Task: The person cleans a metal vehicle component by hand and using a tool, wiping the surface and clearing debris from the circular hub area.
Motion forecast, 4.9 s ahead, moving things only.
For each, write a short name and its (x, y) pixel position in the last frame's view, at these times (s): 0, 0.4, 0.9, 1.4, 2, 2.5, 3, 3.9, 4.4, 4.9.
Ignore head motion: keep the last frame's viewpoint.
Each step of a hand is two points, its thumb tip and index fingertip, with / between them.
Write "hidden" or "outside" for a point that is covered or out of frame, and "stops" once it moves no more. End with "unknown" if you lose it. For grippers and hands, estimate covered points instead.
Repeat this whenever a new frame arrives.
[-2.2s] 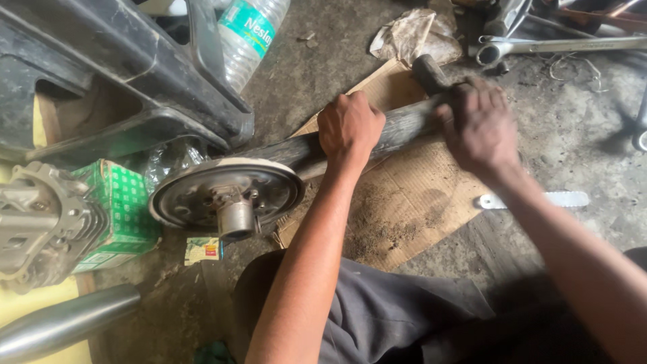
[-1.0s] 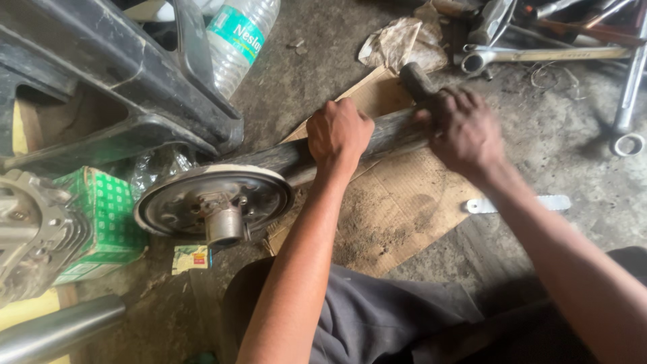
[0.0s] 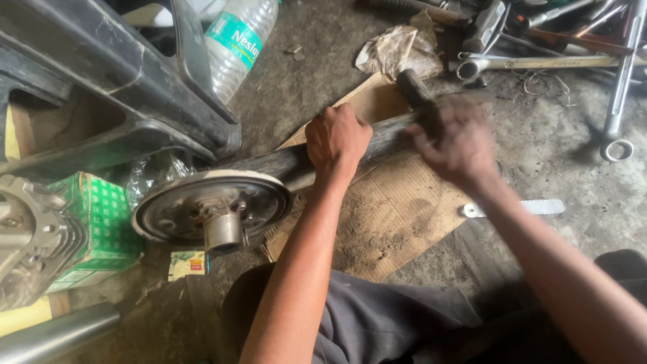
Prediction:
small dark piece of sandpaper: (430, 116) (427, 125) hidden hidden (380, 141) (377, 135) (382, 131) (329, 156) (361, 147) (424, 110)
left hand: (350, 122)/(347, 131) (349, 121)/(347, 131) (350, 121)/(348, 129) (351, 119)/(349, 126) (349, 119)/(347, 126) (346, 120)/(346, 127) (345, 112)/(345, 120) (234, 34)/(247, 42) (264, 146)/(254, 160) (224, 90)/(210, 93)
right hand: (405, 136)/(436, 99) (401, 144)/(429, 109) (383, 157)/(428, 106) (370, 171)/(395, 130) (359, 178)/(382, 136) (365, 163)/(381, 128) (376, 161)/(388, 122) (334, 194)/(326, 160) (323, 175)/(357, 125) (424, 126)/(419, 98)

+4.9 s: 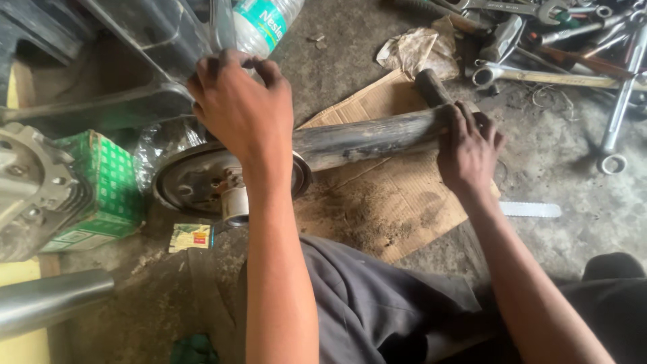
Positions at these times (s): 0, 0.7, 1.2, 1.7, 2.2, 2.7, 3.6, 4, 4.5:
metal trailing arm with round brake plate: (313, 149) (330, 142) (343, 143) (355, 150) (328, 157) (311, 137) (317, 125) (319, 126) (305, 121)
small dark piece of sandpaper: (450, 114) (402, 124) hidden hidden hidden hidden hidden (368, 110) (315, 126)
left hand: (263, 65)/(249, 66) (324, 96)/(303, 105) (346, 171)/(322, 131) (341, 195)/(331, 118) (256, 129)/(229, 137) (238, 85)/(211, 96) (245, 67)/(221, 74) (244, 68)/(223, 78) (250, 68)/(229, 80)
right hand: (447, 131)/(446, 102) (424, 152)/(403, 110) (432, 150)/(437, 107) (449, 145)/(468, 110) (426, 165)/(436, 115) (413, 166)/(422, 109) (406, 142)/(419, 98) (369, 149)/(358, 99) (328, 153)/(306, 112)

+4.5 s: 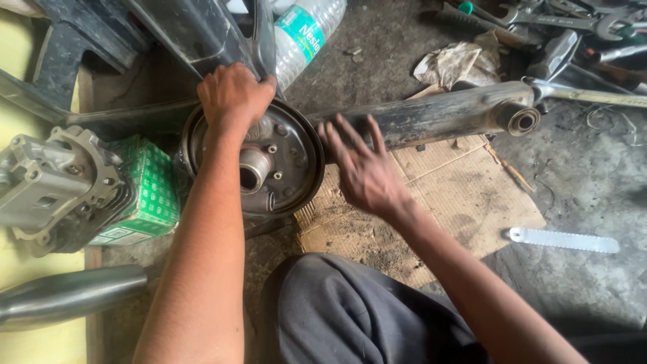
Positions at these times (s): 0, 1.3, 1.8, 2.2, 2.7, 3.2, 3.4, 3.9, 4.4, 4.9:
metal trailing arm with round brake plate: (323, 131) (323, 128) (329, 129) (334, 129) (338, 127) (338, 127) (338, 128) stops
small dark piece of sandpaper: (334, 136) (332, 118) (331, 125) (335, 128) (341, 137) (343, 143) (331, 119) (365, 149) (349, 137) (342, 152)
right hand: (345, 164)/(325, 122) (338, 148)/(316, 103) (346, 156)/(317, 112) (345, 157)/(321, 113) (354, 164)/(327, 121) (341, 180)/(329, 140) (327, 173)/(328, 130) (376, 194)/(360, 151) (364, 186)/(334, 144) (368, 194)/(338, 157)

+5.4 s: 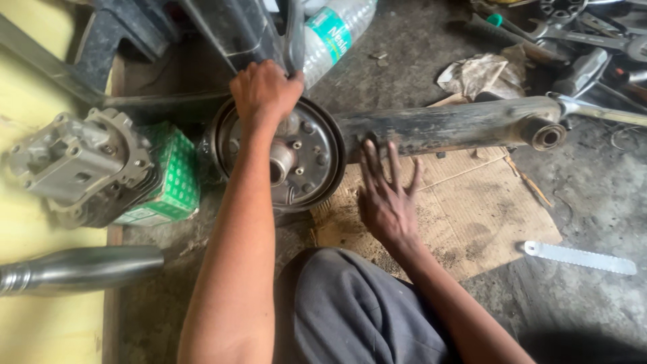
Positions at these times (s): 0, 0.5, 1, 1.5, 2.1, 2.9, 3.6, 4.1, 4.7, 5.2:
metal trailing arm with round brake plate: (358, 132) (359, 131) (360, 133) (360, 130) (366, 135) (363, 139) (364, 135) (359, 141) (361, 139) (367, 147)
small dark piece of sandpaper: (373, 145) (374, 148) (366, 147) (364, 148) (365, 97) (418, 119) (498, 109) (595, 100) (557, 118) (553, 144)
left hand: (297, 72)/(279, 88) (296, 72)/(280, 88) (299, 74)/(277, 85) (295, 73)/(276, 89) (294, 75)/(276, 87) (299, 69)/(277, 79) (294, 72)/(276, 87) (297, 77)/(274, 86) (295, 78)/(275, 92) (302, 92)/(287, 116)
right hand: (360, 189)/(365, 149) (372, 197)/(366, 154) (365, 193)/(355, 152) (372, 185)/(365, 142) (363, 154)/(352, 110) (410, 162)/(412, 106) (485, 131)/(483, 114) (607, 109)/(593, 102) (571, 121)/(555, 121) (545, 148)/(544, 149)

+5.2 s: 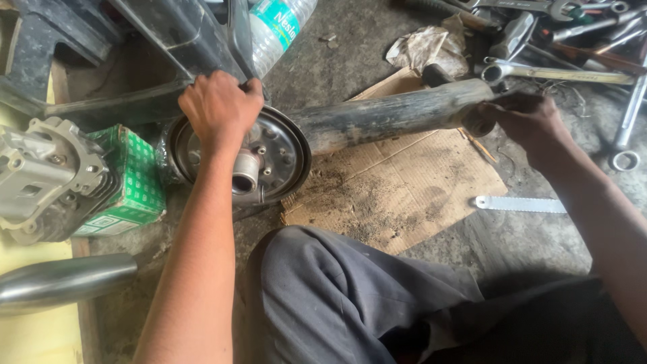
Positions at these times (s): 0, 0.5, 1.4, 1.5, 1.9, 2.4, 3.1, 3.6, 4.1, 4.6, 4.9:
small dark piece of sandpaper: (492, 105) (484, 111) (488, 109) (465, 115) (479, 113) (505, 80) (464, 112) (461, 105) (464, 105) (450, 115) (460, 107)
left hand: (248, 79)/(237, 105) (250, 83)/(238, 109) (247, 85)/(232, 102) (247, 84)/(232, 100) (246, 80)/(229, 96) (244, 76)/(228, 97) (249, 93)/(234, 110) (249, 94)/(235, 110) (246, 91)/(231, 107) (248, 92)/(231, 105) (243, 89)/(225, 102)
right hand: (485, 109)/(486, 111) (467, 113)/(469, 117) (461, 127)/(462, 118) (444, 135)/(443, 126) (465, 127)/(482, 115) (510, 85)/(505, 85) (457, 127)/(449, 121) (464, 111)/(458, 106) (471, 104)/(461, 102) (469, 109)/(457, 108) (459, 109)/(449, 105)

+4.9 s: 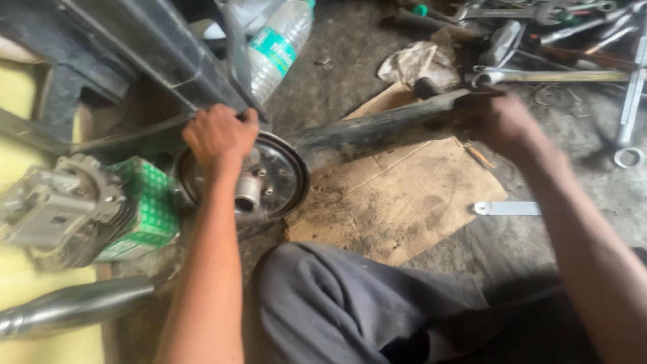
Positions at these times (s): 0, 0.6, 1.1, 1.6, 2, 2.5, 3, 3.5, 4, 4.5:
small dark piece of sandpaper: (457, 109) (472, 103) (453, 111) (476, 99) (475, 98) (482, 95) (461, 102) (486, 87) hidden hidden
right hand: (456, 111)/(446, 108) (466, 102)/(453, 106) (460, 116)/(450, 118) (486, 98)/(472, 99) (484, 94)/(466, 99) (483, 97)/(472, 97) (456, 107)/(442, 109) (491, 87)/(481, 81) (370, 234)/(359, 237) (363, 198)/(337, 201)

